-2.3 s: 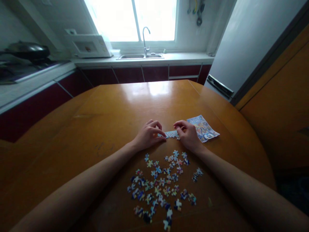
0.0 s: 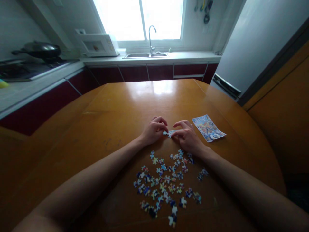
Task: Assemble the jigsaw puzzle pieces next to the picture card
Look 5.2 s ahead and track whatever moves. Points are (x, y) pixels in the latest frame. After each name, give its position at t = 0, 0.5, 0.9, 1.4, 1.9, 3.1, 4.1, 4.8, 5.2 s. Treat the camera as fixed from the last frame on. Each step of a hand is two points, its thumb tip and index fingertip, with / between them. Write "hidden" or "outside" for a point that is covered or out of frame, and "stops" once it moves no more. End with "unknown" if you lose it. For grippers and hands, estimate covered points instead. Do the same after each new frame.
left hand: (164, 129)/(169, 133) (163, 130)/(170, 134) (158, 127)/(164, 129) (156, 125)/(161, 127) stops
right hand: (176, 134)/(171, 139) (183, 128)/(174, 126) (189, 126)/(182, 124) (190, 126)/(183, 126) (191, 125)/(185, 124) (187, 126)/(181, 126) stops

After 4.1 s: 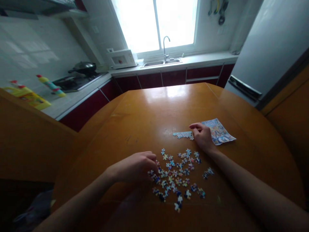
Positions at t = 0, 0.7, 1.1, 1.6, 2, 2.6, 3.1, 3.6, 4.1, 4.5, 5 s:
pale blue jigsaw piece: (168, 165) (168, 165) (168, 165) (168, 165) (168, 165) (168, 165) (168, 165) (168, 164) (170, 140) (174, 134) (174, 135)

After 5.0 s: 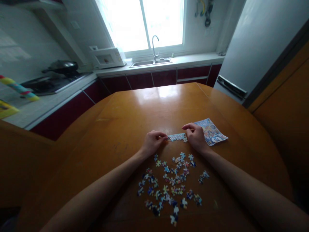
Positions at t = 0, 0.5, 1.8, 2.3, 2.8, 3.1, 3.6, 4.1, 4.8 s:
right hand: (188, 129)/(183, 130) (187, 129)/(182, 130) (190, 128)/(185, 127) (189, 130)/(184, 129) (189, 134)/(185, 134) (187, 135)/(185, 136) (187, 135)/(185, 136) (189, 134)/(185, 135) (187, 139)/(184, 138)

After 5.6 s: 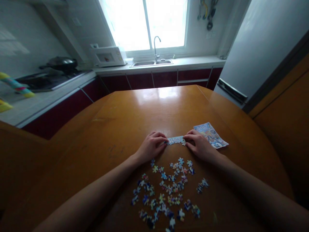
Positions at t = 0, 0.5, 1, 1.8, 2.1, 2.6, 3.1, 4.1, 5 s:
light blue jigsaw piece: (181, 160) (181, 160) (181, 160) (181, 160) (181, 160) (181, 160) (181, 160) (179, 145) (174, 145)
left hand: (166, 144)/(170, 143) (166, 142)/(169, 139) (164, 141)/(168, 139) (163, 141)/(163, 143) (162, 140)/(163, 142) (163, 140)/(163, 142) (163, 140)/(163, 142) (166, 143)/(169, 143) (169, 149)/(174, 146)
right hand: (187, 143)/(182, 140) (187, 141)/(183, 141) (187, 140)/(183, 141) (188, 140)/(184, 141) (188, 140)/(184, 141) (185, 152)/(183, 155) (185, 161)/(183, 164) (182, 146)/(180, 147) (178, 145)/(175, 145)

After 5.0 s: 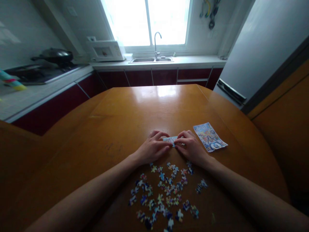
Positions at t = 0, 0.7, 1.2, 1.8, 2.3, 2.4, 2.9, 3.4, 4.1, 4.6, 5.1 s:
blue patterned jigsaw piece: (175, 168) (175, 168) (175, 168) (175, 168) (174, 165) (175, 165) (184, 142) (184, 141) (183, 140) (181, 142) (180, 143)
left hand: (168, 148)/(174, 146) (169, 152)/(176, 147) (169, 150)/(176, 145) (166, 144)/(173, 139) (166, 142)/(171, 141) (166, 142)/(171, 142) (166, 143)/(171, 143) (166, 143)/(171, 143) (166, 143)/(171, 143) (168, 147)/(174, 146) (168, 147)/(174, 146)
right hand: (177, 144)/(174, 145) (184, 141)/(178, 143) (187, 138)/(181, 139) (183, 142)/(178, 143) (178, 169)/(175, 169) (179, 169)/(177, 170) (183, 139)/(181, 137) (183, 139)/(182, 138) (183, 140)/(181, 140) (182, 142)/(179, 141) (182, 143)/(179, 142)

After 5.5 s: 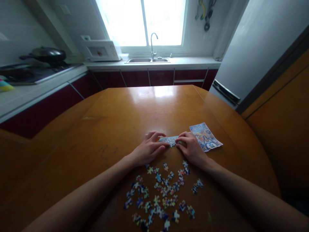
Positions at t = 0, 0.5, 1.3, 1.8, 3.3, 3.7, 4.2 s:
left hand: (164, 148)/(170, 146) (164, 148)/(170, 147) (164, 148)/(171, 147) (164, 148)/(171, 146) (157, 135)/(161, 134) (156, 139)/(156, 142) (143, 165)/(150, 161)
right hand: (177, 144)/(175, 143) (177, 145)/(172, 146) (184, 143)/(176, 146) (184, 143)/(177, 146) (184, 139)/(177, 138) stops

